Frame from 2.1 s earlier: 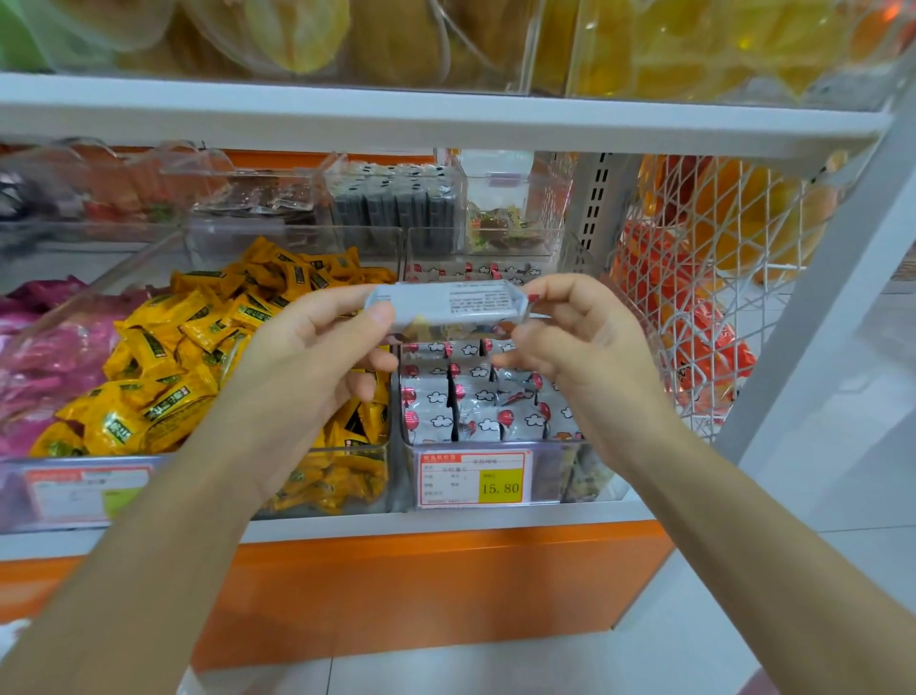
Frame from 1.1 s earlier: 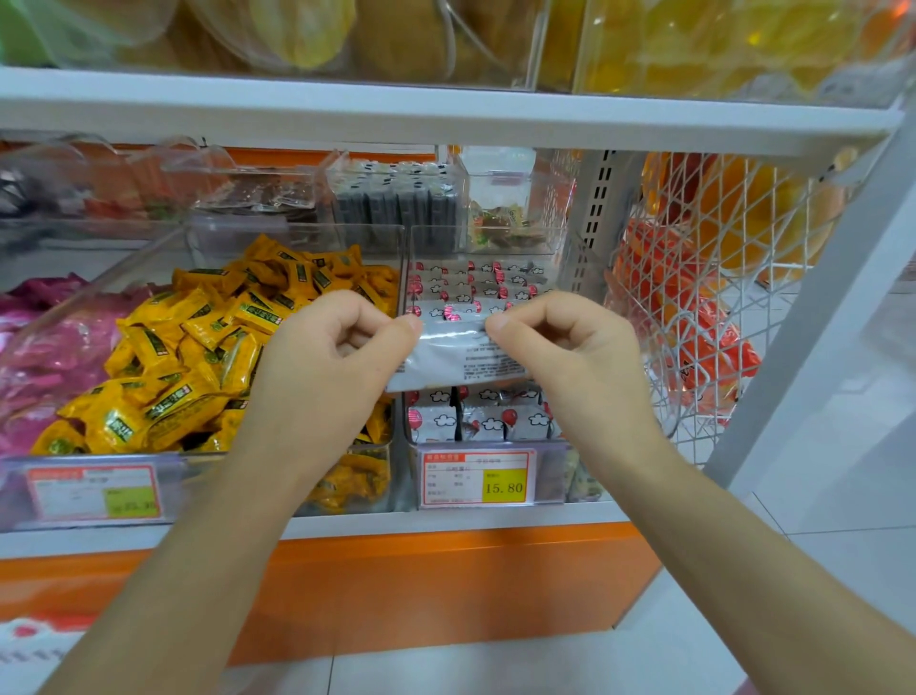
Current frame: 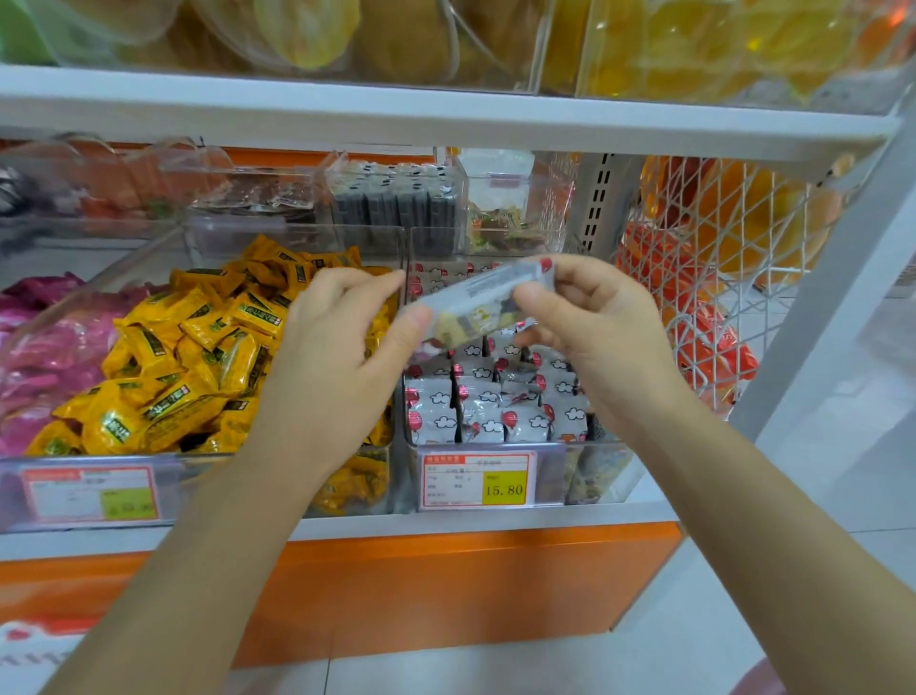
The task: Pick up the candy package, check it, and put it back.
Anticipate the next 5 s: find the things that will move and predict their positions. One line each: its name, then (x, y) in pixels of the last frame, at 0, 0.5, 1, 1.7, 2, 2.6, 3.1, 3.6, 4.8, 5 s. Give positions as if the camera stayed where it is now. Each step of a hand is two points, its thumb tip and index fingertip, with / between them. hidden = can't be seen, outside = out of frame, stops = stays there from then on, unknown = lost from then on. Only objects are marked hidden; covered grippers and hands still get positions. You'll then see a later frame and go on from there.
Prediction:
silver cartoon candy package: (479, 304) (449, 294) hidden hidden hidden hidden hidden hidden hidden hidden
silver cartoon candy package: hidden hidden hidden (451, 270) (477, 304) (457, 313) (467, 321) (448, 307) (477, 350) (471, 354)
left hand: (422, 296)/(412, 268) (425, 345)/(401, 276) (427, 350)/(401, 275) (408, 327)/(392, 272) (410, 326)/(404, 306) (360, 287)/(386, 338) (413, 354)/(427, 349) (373, 338)/(404, 347) (435, 346)/(431, 327) (431, 327)/(424, 343)
right hand: (513, 295)/(511, 270) (431, 282)/(443, 262) (440, 293)/(426, 306) (474, 226)/(474, 230) (544, 282)/(550, 303) (514, 333)/(519, 306) (541, 321)/(536, 302) (530, 321)/(526, 292) (512, 308)/(514, 333) (510, 312)/(513, 339)

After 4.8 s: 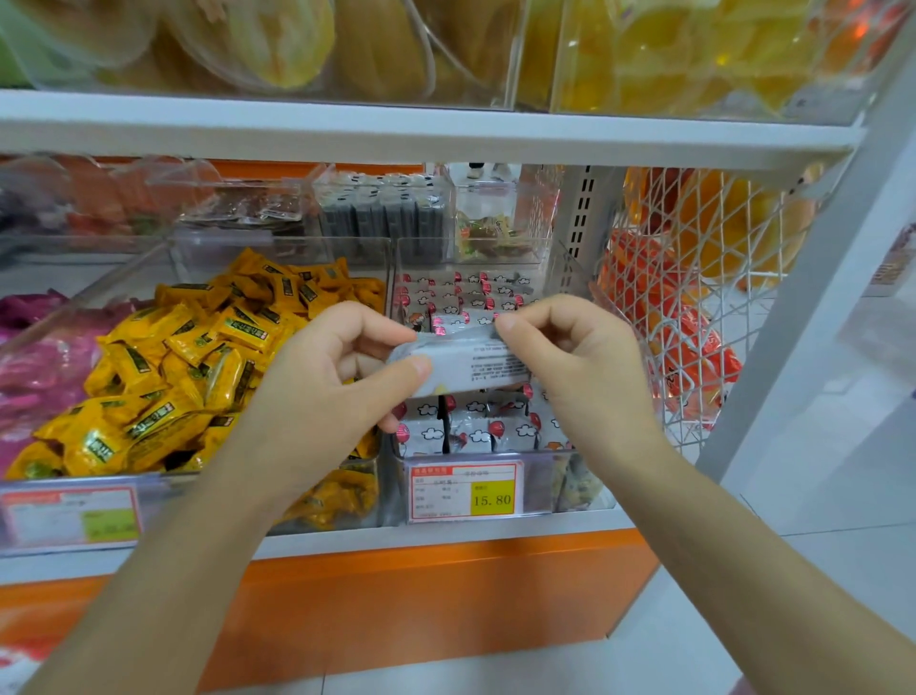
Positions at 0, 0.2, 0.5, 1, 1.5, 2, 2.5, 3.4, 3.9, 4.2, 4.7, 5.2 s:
silver cartoon candy package: (461, 361) (454, 366) (453, 370) (458, 364) (449, 314) (443, 289) hidden hidden hidden hidden hidden hidden
silver cartoon candy package: hidden hidden hidden hidden hidden hidden hidden (465, 263) (438, 324) (424, 325) (437, 321) (427, 319)
left hand: (419, 359)/(415, 340) (413, 340)/(408, 356) (401, 329)/(397, 368) (406, 327)/(412, 352) (407, 302)/(388, 278) (427, 357)/(394, 281) (421, 353)/(393, 281) (389, 326)/(380, 280) (362, 305)/(388, 326) (343, 306)/(363, 322) (353, 318)/(358, 330) (343, 337)/(352, 338)
right hand: (495, 318)/(497, 344) (493, 322)/(496, 350) (488, 326)/(489, 352) (493, 322)/(497, 356) (490, 319)/(485, 286) (427, 280)/(439, 259) (425, 295)/(438, 320) (515, 236)/(509, 240) (500, 325)/(504, 328) (487, 347)/(495, 327) (507, 330)/(516, 314) (503, 327)/(501, 301)

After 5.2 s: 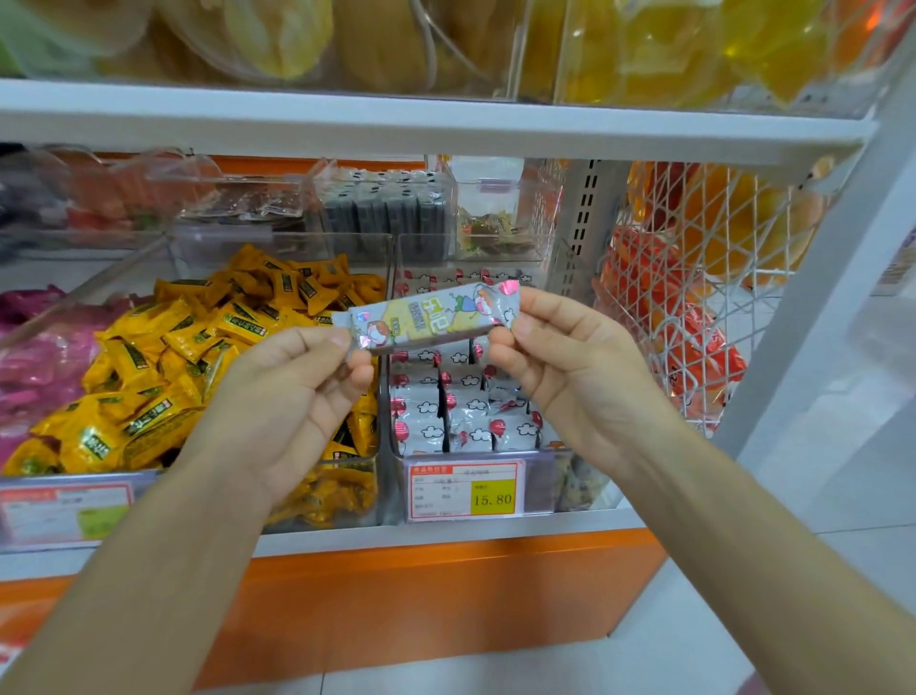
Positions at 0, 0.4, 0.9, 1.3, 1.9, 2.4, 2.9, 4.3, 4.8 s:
silver cartoon candy package: (428, 315) (453, 319) (451, 316) (447, 337) (434, 355) (477, 310) (544, 277) (422, 287) hidden
left hand: (342, 333)/(352, 334) (377, 339)/(380, 329) (385, 332)/(385, 315) (388, 335)/(401, 284) (380, 318)/(367, 357) (398, 316)/(410, 301) (490, 310)/(467, 286) (415, 309)/(381, 262) (419, 323)/(379, 270)
right hand: (505, 324)/(503, 298) (529, 303)/(521, 286) (509, 309)/(525, 313) (494, 326)/(487, 306) (470, 328)/(462, 324) (499, 310)/(505, 295) (552, 259)/(571, 259) (410, 299)/(418, 268) (427, 257)/(411, 266)

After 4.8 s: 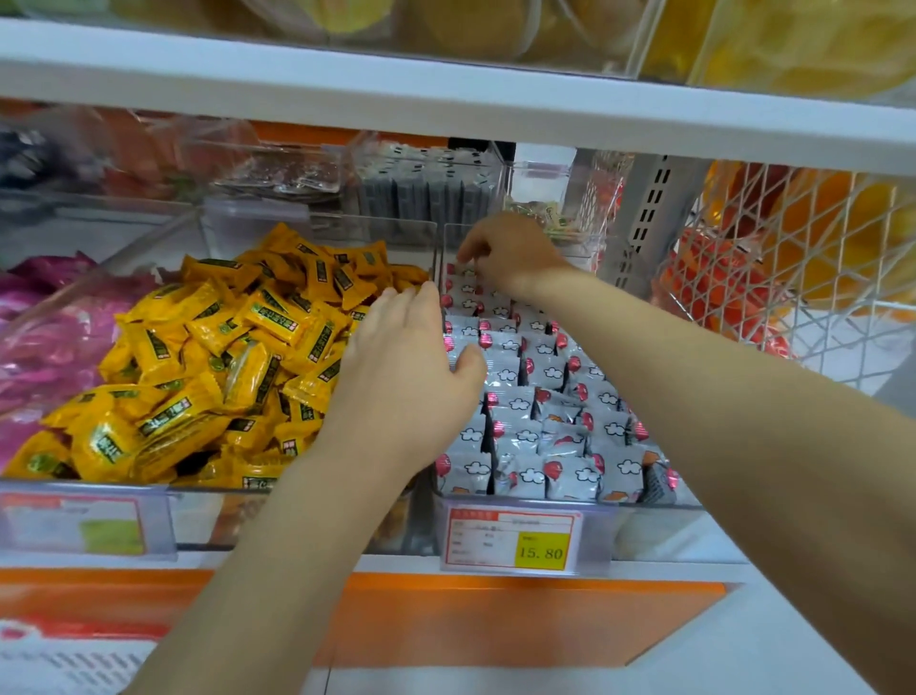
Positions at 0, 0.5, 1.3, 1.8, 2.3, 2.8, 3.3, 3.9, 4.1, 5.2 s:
silver cartoon candy package: hidden (479, 254) (527, 348) (525, 350) (524, 361) (517, 371) (514, 387) (513, 398) (495, 373) (642, 288)
left hand: (467, 334)/(426, 267) (470, 318)/(433, 264) (434, 312)/(473, 326) (427, 339)/(473, 350) (443, 394)/(488, 341) (453, 353)/(464, 302) (474, 379)/(484, 336) (447, 349)/(448, 393) (407, 314)/(432, 362) (552, 309)/(488, 276)
right hand: (475, 252)/(456, 260) (495, 209)/(497, 226) (601, 362)/(597, 353) (595, 367)/(585, 341) (629, 329)/(612, 341) (578, 376)/(575, 313) (574, 365)/(579, 357) (570, 362)/(568, 365) (545, 394)/(549, 308) (657, 269)/(689, 251)

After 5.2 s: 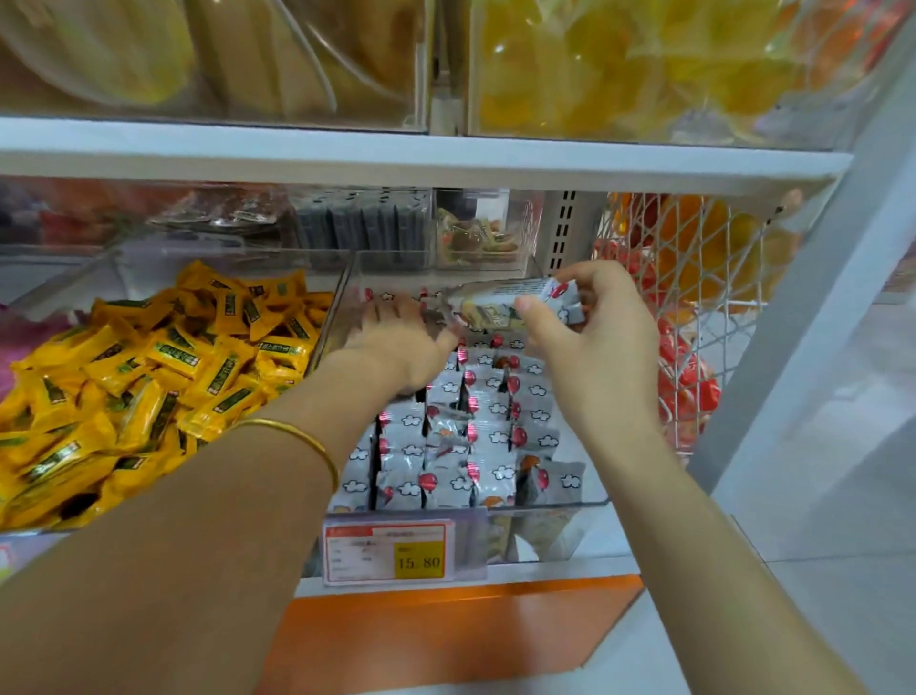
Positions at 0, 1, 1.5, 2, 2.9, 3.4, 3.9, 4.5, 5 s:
silver cartoon candy package: (510, 305) (393, 288) hidden hidden hidden hidden hidden hidden hidden
silver cartoon candy package: hidden hidden hidden hidden (420, 371) (403, 371) (383, 366) (379, 379) (384, 395)
left hand: (458, 326)/(402, 298) (396, 349)/(363, 285) (364, 362)/(325, 293) (366, 363)/(323, 295) (338, 380)/(343, 345) (285, 340)/(332, 350) (284, 361)/(327, 354) (306, 364)/(327, 314) (336, 384)/(340, 315)
right hand: (518, 287)/(549, 268) (368, 289)/(387, 272) (378, 294)/(369, 303) (388, 278)/(393, 276) (497, 344)/(492, 371) (476, 383)/(470, 369) (472, 381)/(466, 353) (458, 359)/(470, 390) (445, 378)/(453, 366)

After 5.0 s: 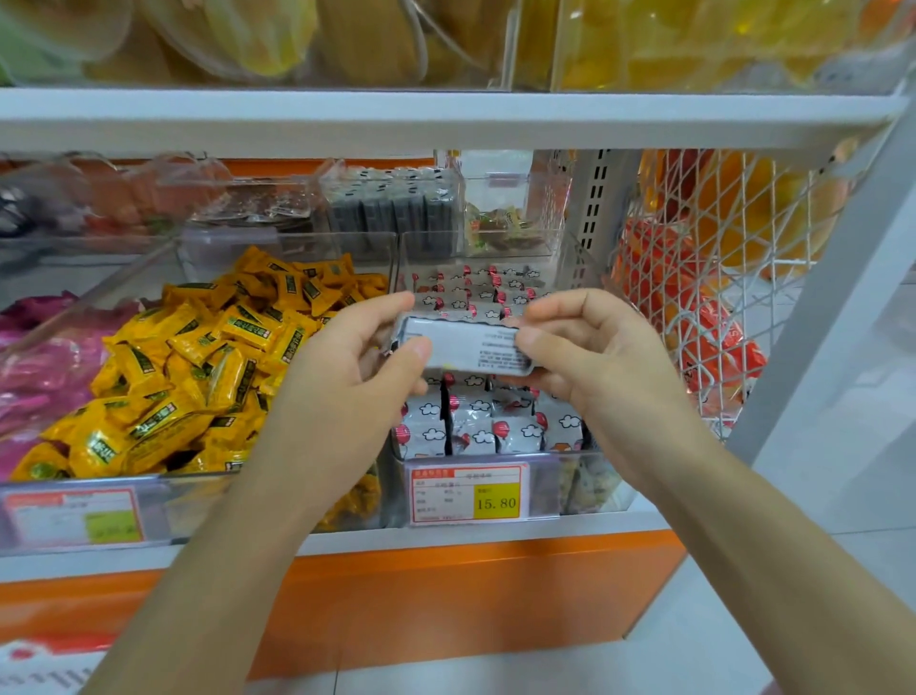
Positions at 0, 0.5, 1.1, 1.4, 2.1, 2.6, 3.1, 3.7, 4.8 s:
silver cartoon candy package: (462, 345) (484, 366) (475, 374) (473, 380) (463, 343) (549, 285) (576, 267) (458, 224) hidden
left hand: (422, 333)/(420, 273) (456, 357)/(451, 348) (431, 342)/(424, 393) (426, 347)/(423, 395) (392, 313)/(399, 367) (459, 269)/(470, 271) (486, 286)/(450, 281) (494, 301)/(442, 282) (440, 330)/(427, 292)
right hand: (517, 329)/(524, 318) (525, 317)/(521, 338) (515, 329)/(513, 340) (511, 336)/(507, 352) (544, 337)/(513, 302) (576, 277)/(583, 254) (581, 247)/(605, 222) (463, 208)/(471, 192) (518, 313)/(471, 300)

